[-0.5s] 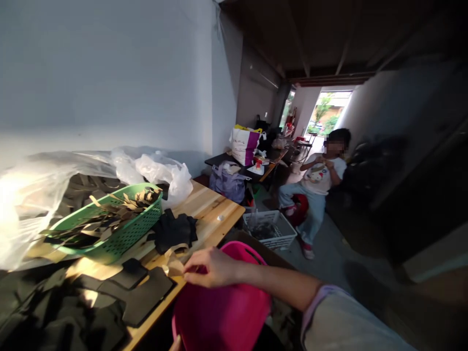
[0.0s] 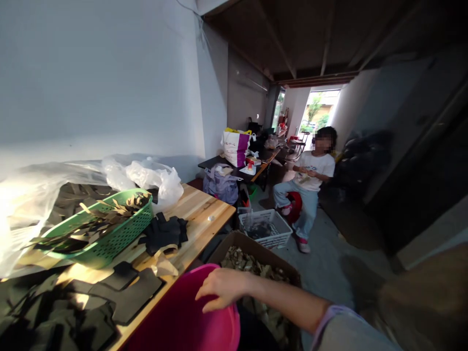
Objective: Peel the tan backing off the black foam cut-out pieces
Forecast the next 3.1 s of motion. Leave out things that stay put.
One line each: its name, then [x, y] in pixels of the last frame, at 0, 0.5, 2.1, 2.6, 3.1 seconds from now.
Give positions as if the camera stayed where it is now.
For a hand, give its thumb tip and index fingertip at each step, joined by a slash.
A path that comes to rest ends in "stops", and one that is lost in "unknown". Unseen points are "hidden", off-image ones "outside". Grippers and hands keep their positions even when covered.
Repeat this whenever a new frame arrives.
pink plastic basin: [190, 317] [169, 350] [155, 327] stops
green plastic basket: [99, 232] [99, 232] [100, 226] [120, 185] [96, 192]
heap of tan-backed foam cut-outs: [99, 222] [99, 222] [113, 212] [106, 191] [74, 239]
right hand: [202, 318]/[195, 302] [187, 293]/[183, 297] [128, 215]/[143, 211] [130, 186]/[156, 174] [125, 215]/[120, 187]

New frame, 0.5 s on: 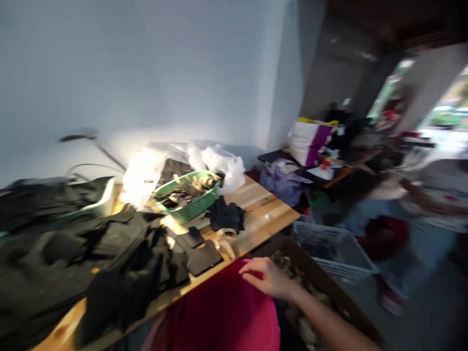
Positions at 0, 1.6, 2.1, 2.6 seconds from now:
pink plastic basin: [223, 312] [218, 290] stops
green plastic basket: [187, 199] [185, 192] [203, 162] [187, 165]
heap of tan-backed foam cut-outs: [187, 191] [193, 183] [191, 164] [169, 196]
right hand: [241, 273]/[236, 274] [200, 187]/[210, 187] [205, 163]/[224, 156] [198, 187]/[198, 163]

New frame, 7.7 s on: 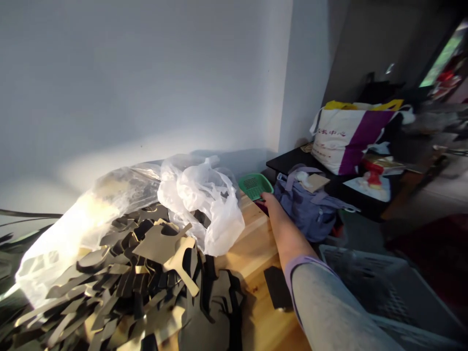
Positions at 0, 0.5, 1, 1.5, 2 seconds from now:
single black foam cut-out: [278, 288] [278, 288] [278, 288] [266, 302] [264, 308]

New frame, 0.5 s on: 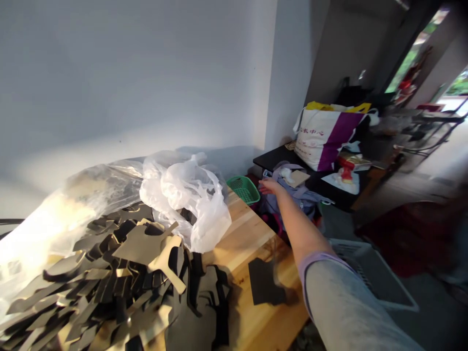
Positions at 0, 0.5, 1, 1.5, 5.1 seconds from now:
stack of black foam cut-outs: [199, 307] [199, 307] [199, 307] [199, 307] [183, 339]
single black foam cut-out: [265, 283] [265, 283] [251, 292] [249, 296] [247, 298]
right hand: [256, 177]/[256, 179] [281, 254]/[276, 245] [254, 317]/[249, 295] [253, 325]/[252, 294] outside/[190, 335]

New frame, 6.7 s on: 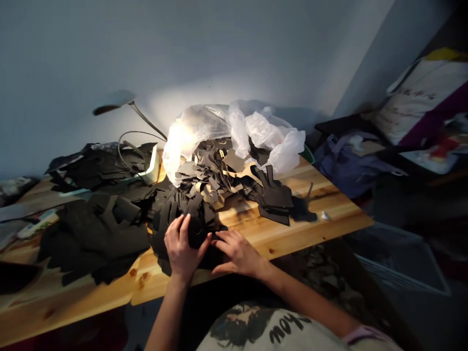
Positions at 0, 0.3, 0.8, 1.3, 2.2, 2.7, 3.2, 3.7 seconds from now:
thin stack of flat black foam cut-outs: [214, 252] [247, 232] [250, 241] [255, 239] [261, 239] stops
left hand: [207, 230]/[190, 214] [259, 238]/[243, 215] [256, 272]/[248, 231] [264, 264]/[257, 229] [269, 218]/[274, 198] [264, 218]/[269, 204] [264, 211]/[268, 200] [270, 211]/[275, 199]
right hand: [212, 277]/[210, 243] [278, 201]/[282, 194] [283, 203]/[293, 188] [283, 204]/[290, 189] [276, 201]/[279, 192] [275, 195]/[277, 195] [292, 207]/[291, 204] [308, 208]/[308, 202]

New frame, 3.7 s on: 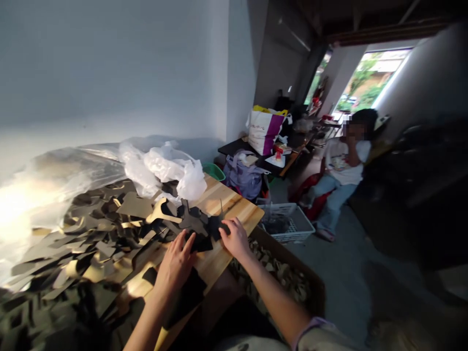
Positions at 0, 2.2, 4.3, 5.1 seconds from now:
small white cap: hidden [344, 207] hidden [221, 233]
left hand: [192, 249]/[194, 234] [238, 231]/[244, 227] [172, 325]/[163, 299] [191, 323]/[180, 288]
right hand: [222, 228]/[221, 223] [349, 205]/[352, 198] [184, 245]/[184, 238] [170, 225]/[167, 219]

